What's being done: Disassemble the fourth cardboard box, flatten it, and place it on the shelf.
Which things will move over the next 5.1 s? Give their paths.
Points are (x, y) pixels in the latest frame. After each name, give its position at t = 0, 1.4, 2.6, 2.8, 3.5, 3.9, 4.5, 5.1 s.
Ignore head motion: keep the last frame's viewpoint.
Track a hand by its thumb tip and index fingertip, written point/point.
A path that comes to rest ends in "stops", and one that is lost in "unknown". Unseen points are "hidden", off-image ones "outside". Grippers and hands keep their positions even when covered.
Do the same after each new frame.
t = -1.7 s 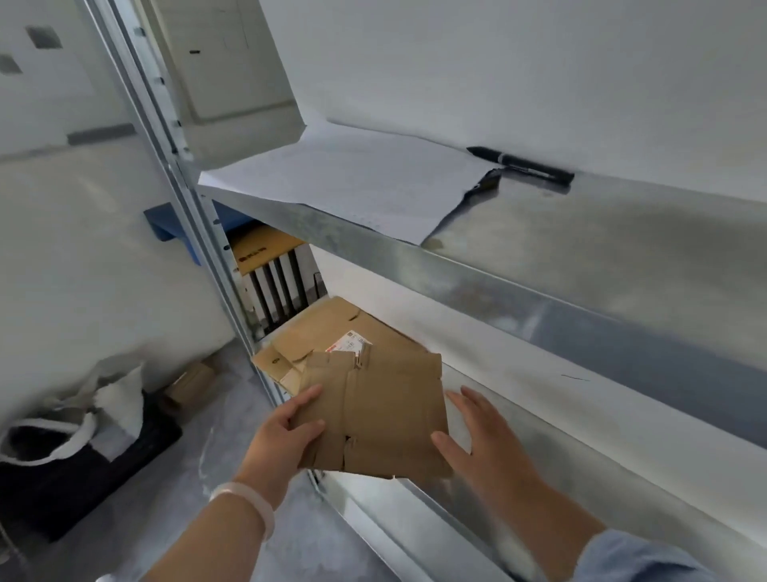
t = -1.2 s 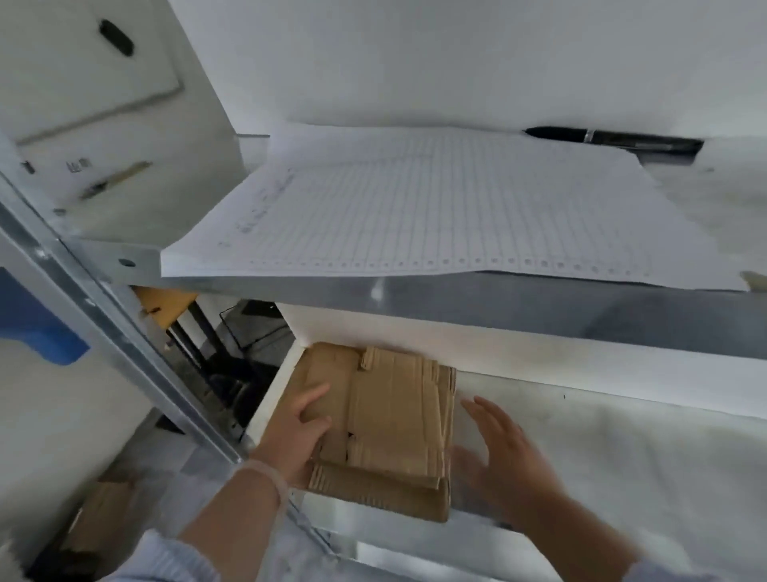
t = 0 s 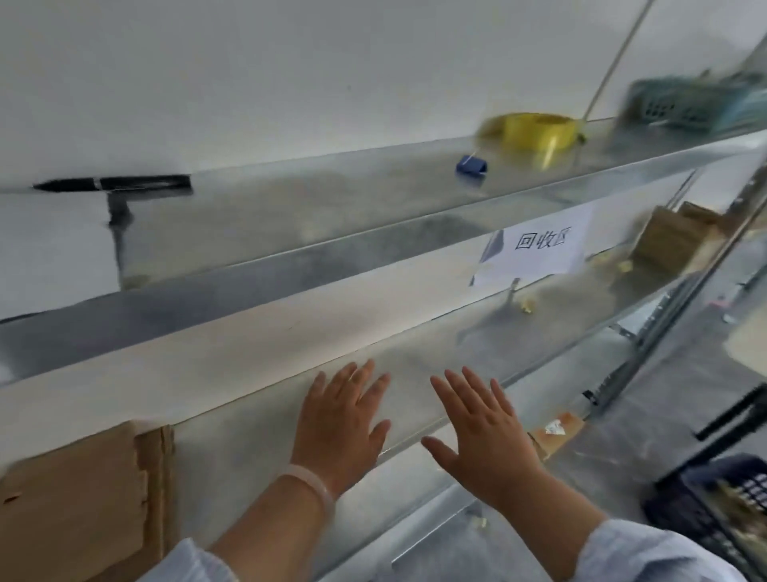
small cardboard box with white shipping label: (676, 239) (676, 239) (679, 227) (682, 225) (667, 236) (650, 252) (614, 272) (609, 276)
left hand: (385, 425)/(382, 387) (661, 270)/(653, 256) (714, 198)/(672, 213) (714, 203)/(671, 209) (679, 237)/(653, 230) (656, 213)/(658, 223) (625, 259)/(625, 252) (622, 266)/(621, 264)
right hand: (422, 438)/(437, 390) (689, 259)/(708, 237) (732, 214)/(709, 212) (730, 216)/(705, 215) (718, 220)/(711, 218) (694, 231)/(673, 219) (647, 261)/(639, 252) (633, 265)/(621, 249)

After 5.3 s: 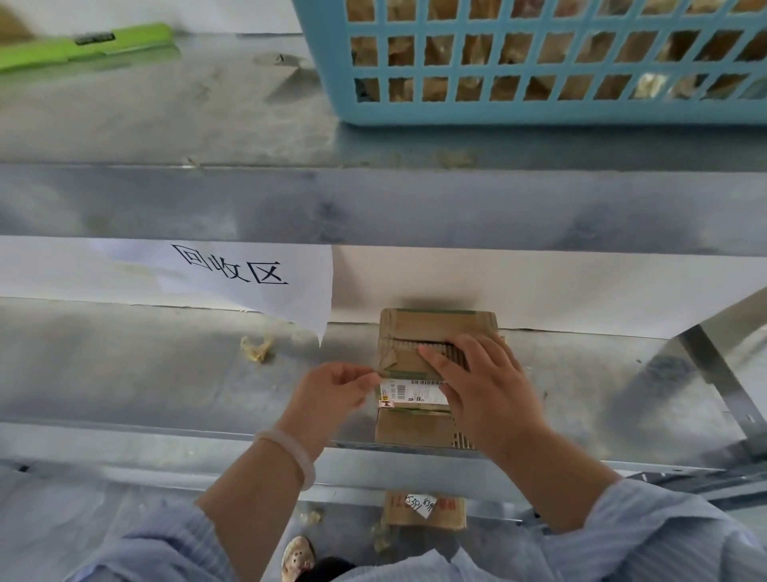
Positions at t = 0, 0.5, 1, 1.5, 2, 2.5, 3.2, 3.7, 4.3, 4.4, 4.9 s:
small cardboard box with white shipping label: (434, 378) (434, 378) (433, 377) (430, 375) (432, 376) (434, 392) (433, 396) (430, 396) (430, 399) stops
left hand: (376, 377)/(377, 378) (362, 367)/(369, 379) (363, 332)/(366, 331) (383, 335)/(384, 335) (380, 330)/(371, 330) (374, 328)/(383, 345) (372, 350)/(378, 351) (360, 332)/(366, 347) (368, 352)/(367, 354) (373, 355)/(377, 360) (365, 360)/(372, 371)
right hand: (446, 384)/(430, 344) (446, 385)/(429, 346) (447, 386)/(430, 348) (425, 370)/(421, 353) (429, 375)/(426, 353) (429, 368)/(426, 370) (428, 375)/(426, 378) stops

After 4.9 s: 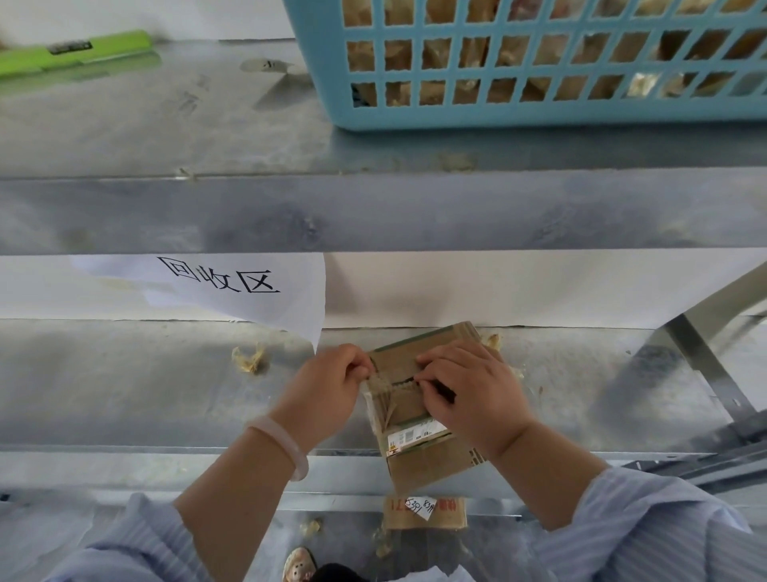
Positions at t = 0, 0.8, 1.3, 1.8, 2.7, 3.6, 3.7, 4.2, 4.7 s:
left hand: (362, 365)/(370, 376) (438, 387)/(425, 335) (442, 385)/(436, 328) (449, 388)/(432, 335) stops
right hand: (424, 380)/(422, 384) (489, 355)/(466, 321) (476, 349)/(464, 345) (473, 341)/(469, 345) (467, 336)/(472, 356) (500, 335)/(494, 345) (498, 337)/(492, 346) (483, 356)/(480, 358) (486, 356)/(486, 364)

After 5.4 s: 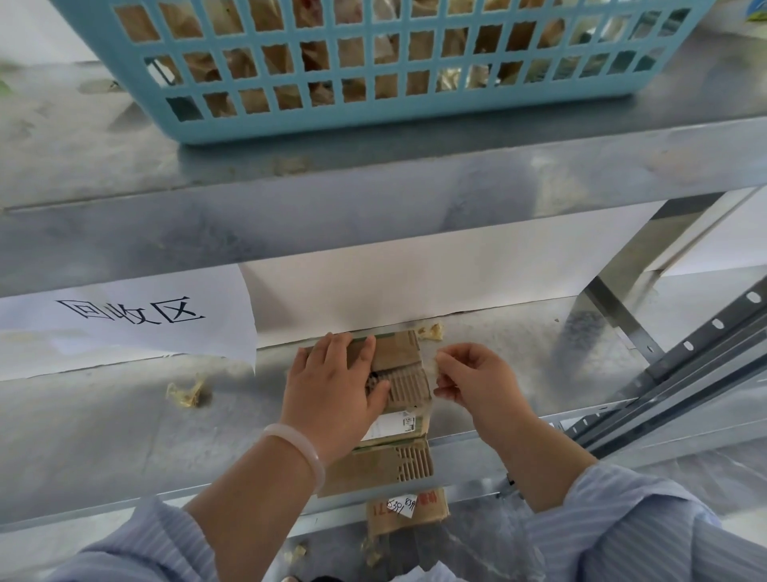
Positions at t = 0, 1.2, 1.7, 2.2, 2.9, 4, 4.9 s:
small cardboard box with white shipping label: (374, 409) (376, 405) (375, 407) (378, 407) (365, 416) (352, 412) (342, 414)
left hand: (386, 379)/(369, 334) (385, 371)/(365, 336) (382, 376)/(360, 350) (381, 379)/(361, 356) (360, 378)/(353, 313) (295, 387)/(299, 374) (298, 412)/(315, 354)
right hand: (436, 358)/(436, 361) (450, 366)/(443, 375) (444, 332)/(446, 333) (403, 356)/(395, 350) (361, 359)/(353, 352) (285, 385)/(306, 364) (312, 377)/(317, 382)

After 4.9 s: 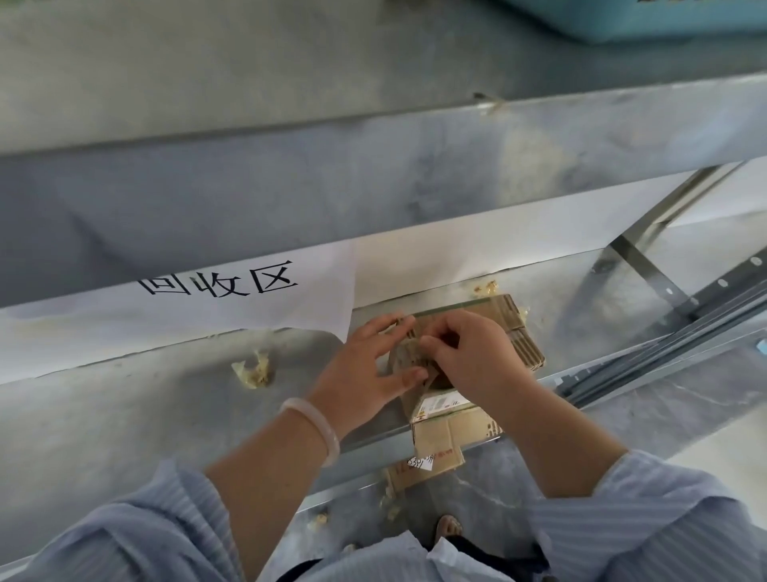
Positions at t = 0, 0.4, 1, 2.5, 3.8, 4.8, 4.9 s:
small cardboard box with white shipping label: (465, 370) (466, 371) (465, 372) (465, 367) (490, 363) (507, 339) (504, 338)
left hand: (430, 372)/(416, 315) (426, 370)/(416, 315) (425, 370)/(417, 316) (404, 371)/(410, 346) (515, 348)/(478, 325) (481, 352)/(450, 294) (476, 338)/(450, 294)
right hand: (420, 338)/(426, 343) (431, 331)/(434, 337) (461, 312)/(471, 291) (452, 352)/(439, 324) (543, 326)/(525, 325) (532, 322)/(510, 283) (537, 324)/(509, 285)

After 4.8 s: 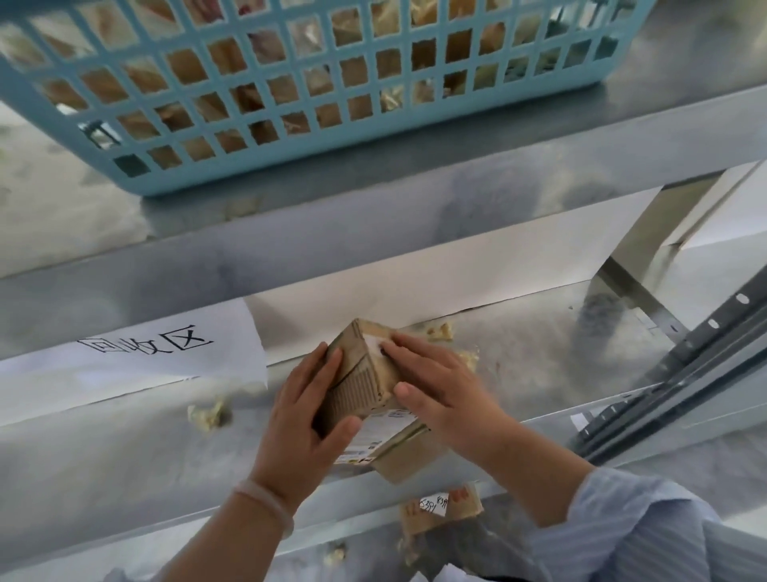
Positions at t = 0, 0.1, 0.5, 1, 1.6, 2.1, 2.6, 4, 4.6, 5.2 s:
small cardboard box with white shipping label: (380, 398) (373, 398) (359, 400) (362, 399) (368, 390) (359, 393) (359, 392) (360, 434) stops
left hand: (358, 410)/(341, 349) (346, 397)/(338, 350) (354, 366)/(348, 339) (334, 354)/(340, 363) (327, 360)/(333, 355) (314, 367)/(313, 370) (281, 351)/(292, 360) (356, 374)/(355, 380) (342, 359)/(363, 381) (359, 364)/(359, 372)
right hand: (389, 384)/(380, 342) (390, 387)/(378, 344) (374, 411)/(370, 343) (367, 411)/(368, 339) (367, 418)/(381, 313) (348, 420)/(353, 323) (349, 423)/(353, 329) (386, 432)/(389, 387) (387, 431)/(378, 391) (388, 430)/(379, 392)

